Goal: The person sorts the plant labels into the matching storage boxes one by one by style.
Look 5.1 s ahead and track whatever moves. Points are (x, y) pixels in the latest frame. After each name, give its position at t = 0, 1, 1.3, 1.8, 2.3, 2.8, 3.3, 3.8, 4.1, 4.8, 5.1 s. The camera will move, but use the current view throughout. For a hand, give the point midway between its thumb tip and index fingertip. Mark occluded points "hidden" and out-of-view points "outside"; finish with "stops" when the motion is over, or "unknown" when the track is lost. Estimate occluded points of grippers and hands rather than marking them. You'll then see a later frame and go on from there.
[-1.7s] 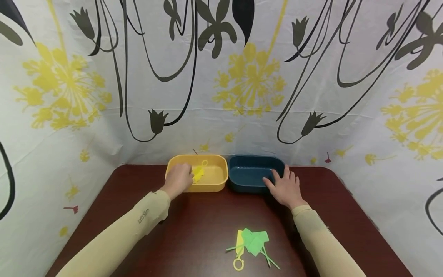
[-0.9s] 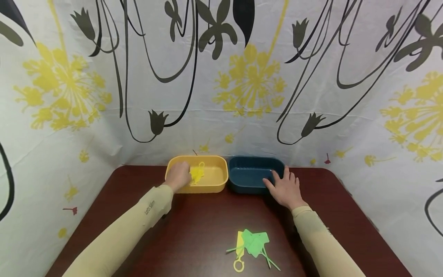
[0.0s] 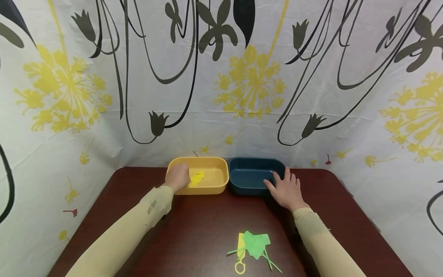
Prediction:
yellow ring-top plant label: (241, 252) (241, 252) (241, 252) (241, 252) (241, 252) (241, 252) (241, 252) (241, 252) (242, 250) (241, 241) (241, 246)
left hand: (191, 178) (193, 171) (199, 171) (215, 180) (226, 192) (236, 214) (243, 230) (249, 250) (246, 266) (245, 267) (243, 267)

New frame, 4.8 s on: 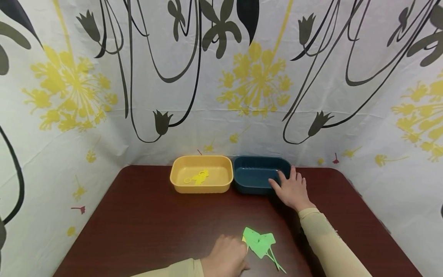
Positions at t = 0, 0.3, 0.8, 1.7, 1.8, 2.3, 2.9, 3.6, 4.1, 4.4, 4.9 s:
yellow ring-top plant label: (244, 241) (245, 246) (246, 253) (244, 250) (245, 249) (241, 241) (237, 227) (231, 207) (225, 192) (220, 185) (213, 174)
green T-shaped plant label: (251, 236) (252, 239) (253, 244) (259, 251) stops
green T-shaped plant label: (261, 249) (263, 256) (263, 263) stops
left hand: (248, 267) (246, 266) (246, 264) (239, 257) (238, 256) (235, 244) (234, 231) (228, 212) (223, 197) (217, 190) (210, 179)

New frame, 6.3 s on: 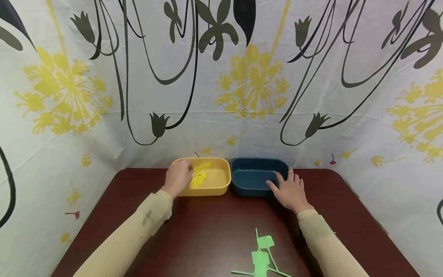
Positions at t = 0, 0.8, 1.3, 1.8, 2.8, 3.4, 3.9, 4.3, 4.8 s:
yellow ring-top plant label: (199, 168) (195, 172) (195, 179) stops
left hand: (197, 172) (190, 176) (190, 177) (189, 175) (195, 175) (189, 179) (187, 175) (191, 173) (192, 171)

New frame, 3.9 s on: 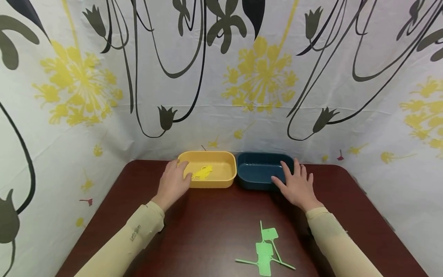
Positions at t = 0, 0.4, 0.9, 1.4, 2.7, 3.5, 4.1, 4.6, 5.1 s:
green T-shaped plant label: (261, 264) (261, 264) (261, 264) (261, 264) (264, 259) (262, 254) (262, 253) stops
right hand: (282, 170) (283, 178) (275, 194) (269, 219) (277, 248) (274, 254) (276, 253) (272, 260) (273, 261)

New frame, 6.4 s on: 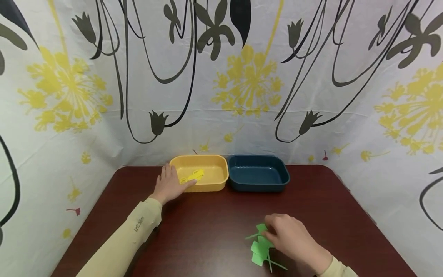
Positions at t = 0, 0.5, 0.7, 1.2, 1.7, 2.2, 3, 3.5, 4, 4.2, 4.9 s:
green T-shaped plant label: (260, 230) (261, 212) (260, 207) (260, 184) (258, 170) (255, 164) (258, 169) (254, 177) stops
right hand: (270, 235) (271, 219) (269, 212) (268, 187) (266, 173) (263, 166) (267, 169) (267, 170) (268, 168) (266, 168) (263, 178)

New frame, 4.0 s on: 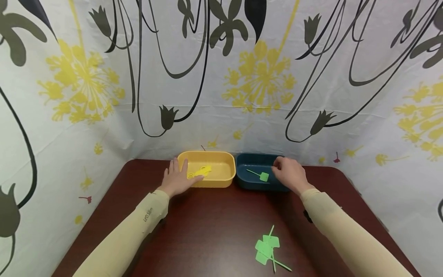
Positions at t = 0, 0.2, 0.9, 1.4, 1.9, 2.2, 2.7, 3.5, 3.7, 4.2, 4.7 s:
green T-shaped plant label: (264, 247) (264, 247) (264, 247) (264, 247) (264, 247) (264, 247) (264, 245) (268, 243) (268, 243) (268, 241) (268, 232)
green T-shaped plant label: (271, 242) (271, 242) (271, 242) (271, 242) (271, 242) (271, 242) (271, 242) (274, 254) (274, 253) (275, 249) (278, 242)
right hand: (276, 168) (275, 167) (271, 178) (269, 192) (266, 212) (263, 227) (264, 246) (267, 249) (266, 248) (270, 245) (269, 231)

